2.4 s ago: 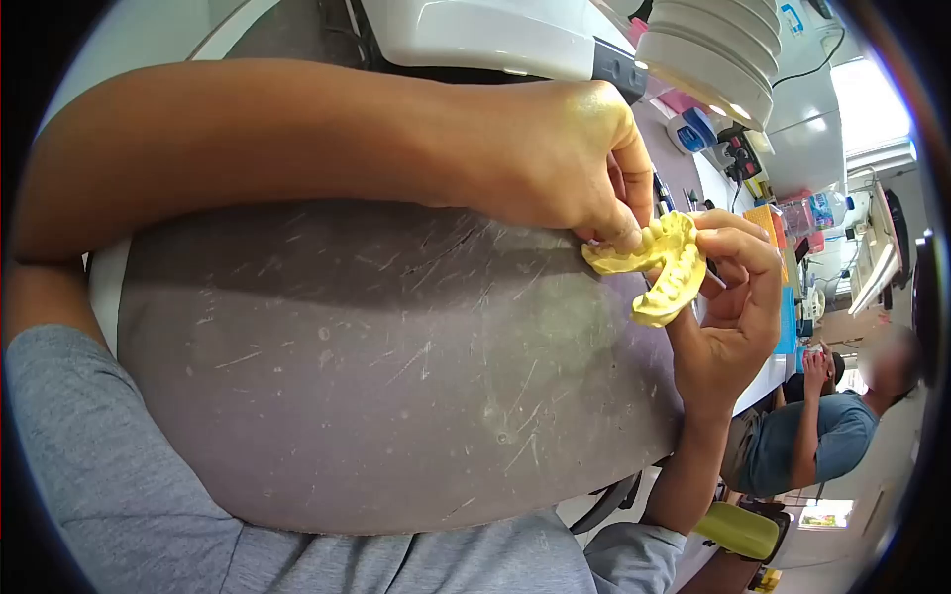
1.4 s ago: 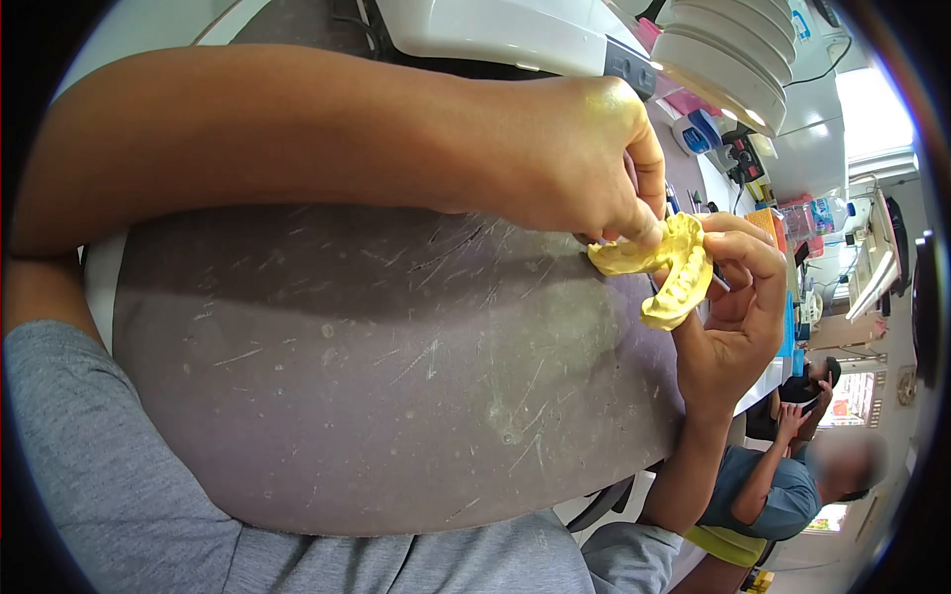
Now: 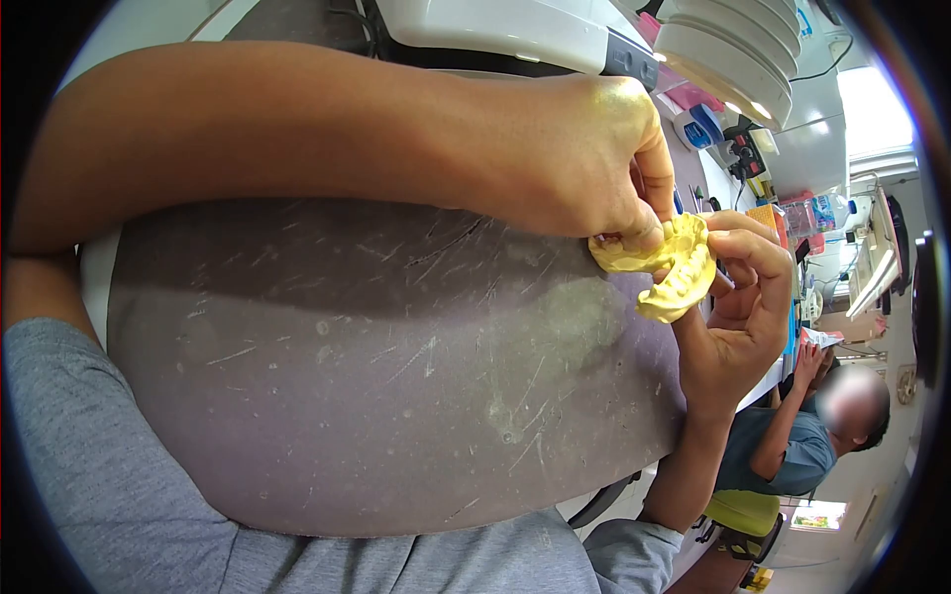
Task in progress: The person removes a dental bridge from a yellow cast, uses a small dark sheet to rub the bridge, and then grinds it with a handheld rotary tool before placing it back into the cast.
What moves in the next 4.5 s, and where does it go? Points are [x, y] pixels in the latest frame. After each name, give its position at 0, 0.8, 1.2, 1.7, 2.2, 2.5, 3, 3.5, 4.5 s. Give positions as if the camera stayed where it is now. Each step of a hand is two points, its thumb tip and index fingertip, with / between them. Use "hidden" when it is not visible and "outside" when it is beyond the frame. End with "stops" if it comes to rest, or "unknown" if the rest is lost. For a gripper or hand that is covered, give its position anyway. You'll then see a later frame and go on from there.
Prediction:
yellow dental cast: [669, 263] [686, 252] [688, 251] [665, 237] [676, 234] [672, 243] [676, 247] [681, 245] [665, 249]
left hand: [641, 232]/[631, 219] [679, 225]/[663, 257] [684, 240]/[663, 250] [675, 242]/[660, 201] [665, 298]/[704, 201] [659, 303]/[693, 204] [664, 303]/[677, 219] [649, 318]/[695, 229] [691, 262]/[672, 229]
right hand: [656, 276]/[714, 233] [669, 264]/[714, 233] [668, 261]/[710, 229] [669, 267]/[694, 215] [707, 263]/[696, 256] [679, 270]/[666, 274] [676, 273]/[661, 275] [668, 286]/[670, 271] [660, 278]/[658, 259]

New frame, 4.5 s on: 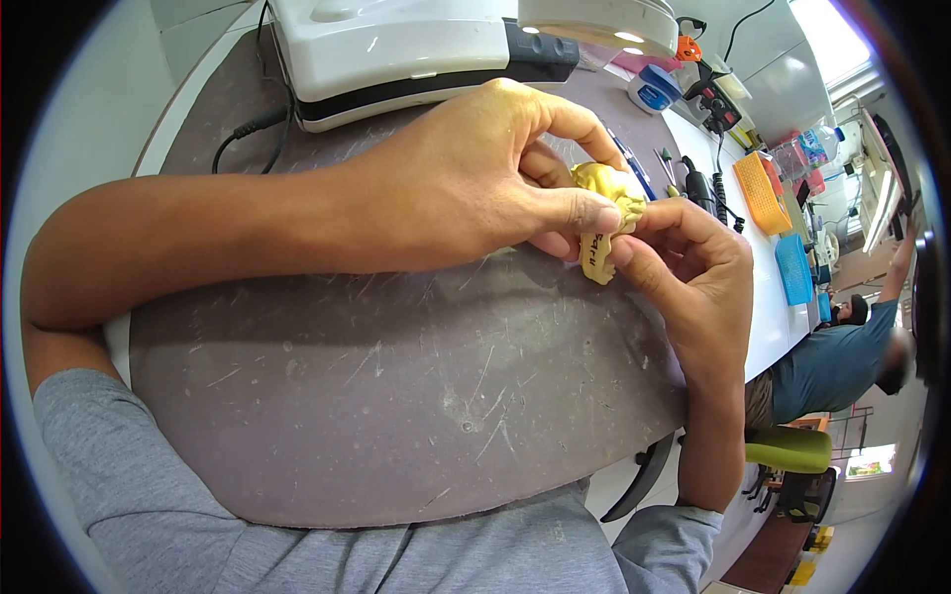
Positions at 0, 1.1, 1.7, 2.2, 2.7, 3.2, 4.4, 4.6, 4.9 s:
yellow dental cast: [606, 215] [616, 218] [615, 220] [618, 219] [620, 211] [624, 201] [613, 169] [625, 183] [639, 207]
left hand: [624, 219]/[611, 193] [631, 200]/[619, 179] [622, 210]/[622, 182] [630, 206]/[627, 182] [628, 200]/[627, 173] [634, 177]/[626, 162] [588, 227]/[621, 145] [607, 232]/[633, 142] [592, 241]/[632, 178]
right hand: [610, 246]/[609, 227] [648, 218]/[637, 210] [638, 221]/[628, 217] [631, 228]/[625, 215] [644, 218]/[630, 211] [638, 215]/[619, 222] [636, 232]/[656, 200] [629, 237]/[664, 193] [632, 242]/[665, 208]

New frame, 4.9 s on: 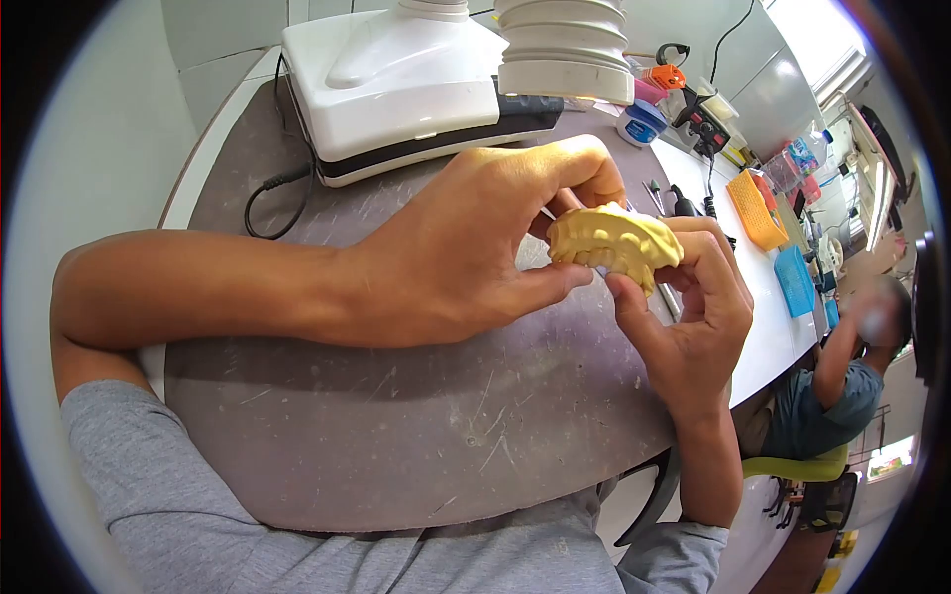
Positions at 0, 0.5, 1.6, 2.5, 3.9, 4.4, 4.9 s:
yellow dental cast: [614, 242] [616, 233] [605, 234] [608, 267] [580, 292] stops
left hand: [573, 276]/[605, 218] [595, 250]/[612, 196] [596, 234]/[594, 212] [582, 252]/[583, 219] [550, 269]/[552, 232] stops
right hand: [610, 273]/[638, 241] [616, 260]/[624, 236] [609, 247]/[598, 209] [589, 269]/[598, 228] [589, 271]/[592, 252] stops

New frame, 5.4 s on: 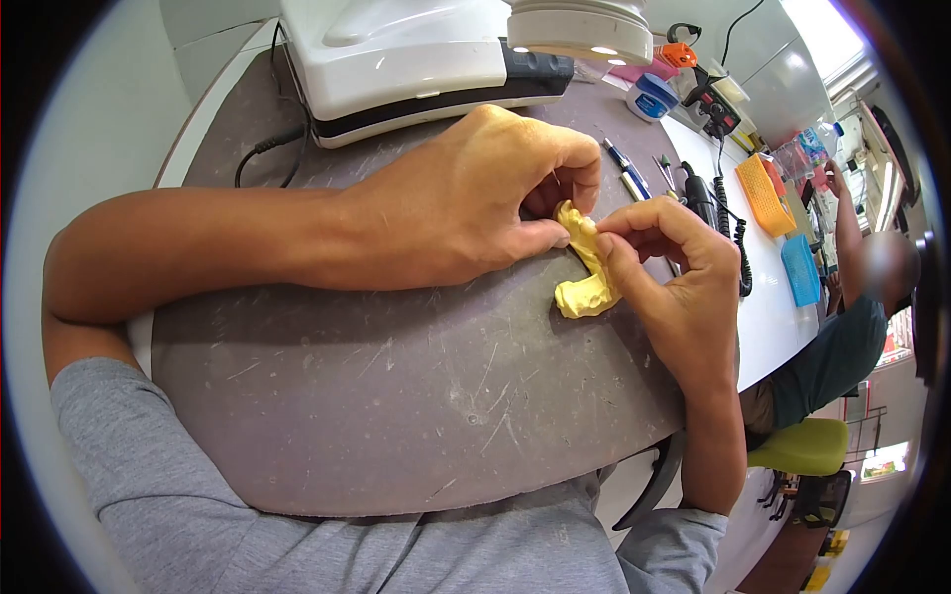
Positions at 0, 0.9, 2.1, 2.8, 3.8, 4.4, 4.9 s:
small dark sheet: hidden hidden [643, 223] [679, 211] [666, 219] [648, 202] [661, 230]
left hand: [560, 238]/[566, 205] [559, 234]/[567, 204] [605, 258]/[588, 235] [613, 251]/[596, 232] [612, 257]/[594, 240] [617, 247]/[595, 239] [611, 245]/[592, 233]
right hand: [609, 244]/[607, 228] [647, 241]/[609, 220] [666, 214]/[662, 205] [675, 212]/[677, 191] [670, 219]/[668, 206] [660, 196]/[657, 178] [678, 221]/[669, 209]

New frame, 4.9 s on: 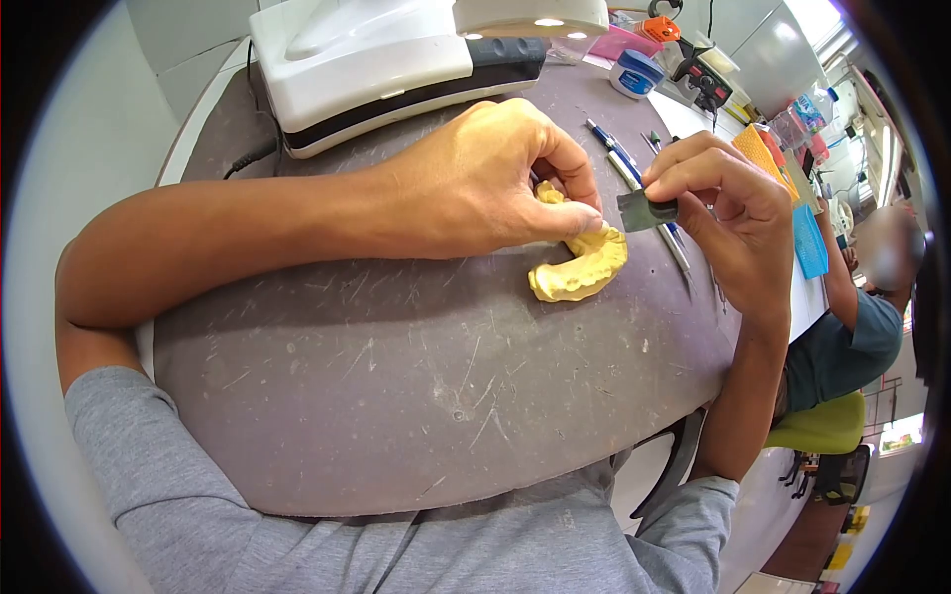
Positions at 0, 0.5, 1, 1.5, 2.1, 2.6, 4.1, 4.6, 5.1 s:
small dark sheet: [646, 209] [636, 230] [633, 237] [634, 233] [627, 227] [628, 229] [628, 232] stops
left hand: [593, 230]/[574, 219] [586, 239]/[573, 221] [584, 240]/[570, 223] [590, 233]/[571, 216] [589, 239]/[571, 222] [591, 233]/[568, 224] [588, 206]/[561, 213] [550, 226]/[552, 200] [590, 238]/[556, 221]
right hand: [664, 199]/[653, 186] [655, 219]/[642, 209] [650, 225]/[638, 215] [652, 220]/[636, 213] [639, 207]/[650, 121] [633, 232]/[614, 203] [630, 244]/[608, 189] [634, 241]/[617, 191] [634, 234]/[617, 211]

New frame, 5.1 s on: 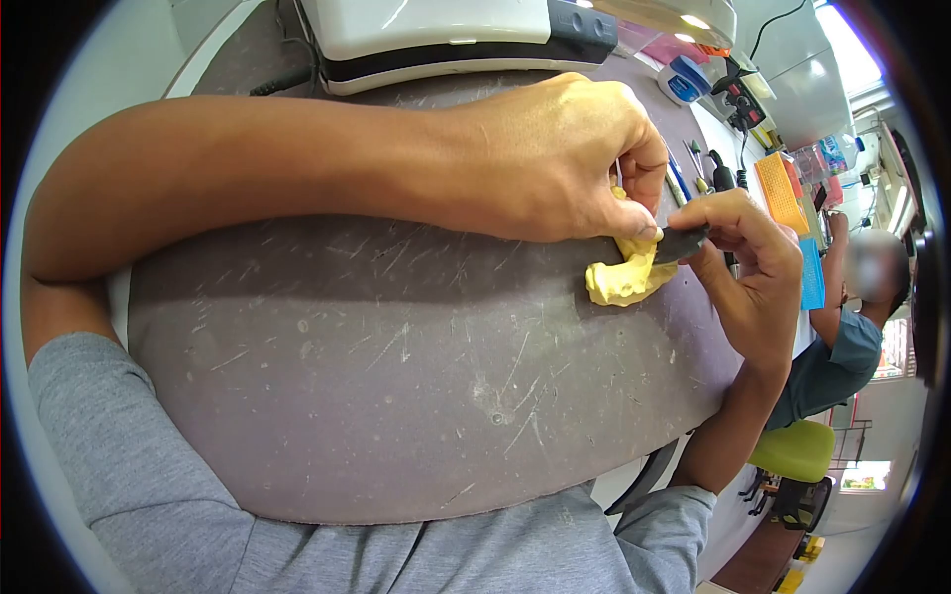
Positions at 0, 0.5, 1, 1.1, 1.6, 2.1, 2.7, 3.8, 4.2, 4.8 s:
yellow dental cast: [630, 267] [627, 272] [642, 254] [641, 250] [656, 270] [631, 243] [640, 253] stops
small dark sheet: [679, 244] [683, 248] [726, 200] [731, 193] [718, 198] [711, 215] [694, 272] [690, 271] [686, 275] [676, 271]
left hand: [655, 240]/[618, 215] [652, 244]/[621, 220] [625, 229]/[613, 199] [592, 240]/[600, 193] [582, 284]/[619, 244] [608, 270]/[629, 230] [640, 252]/[635, 233] [635, 241]/[643, 221] stops
right hand: [687, 243]/[677, 217] [695, 239]/[679, 225] [719, 193]/[718, 180] [727, 190]/[727, 176] [711, 201]/[714, 193] [729, 213]/[730, 200] [707, 254]/[709, 244] [700, 262]/[702, 247] [698, 265]/[697, 249] [688, 257]/[690, 227]

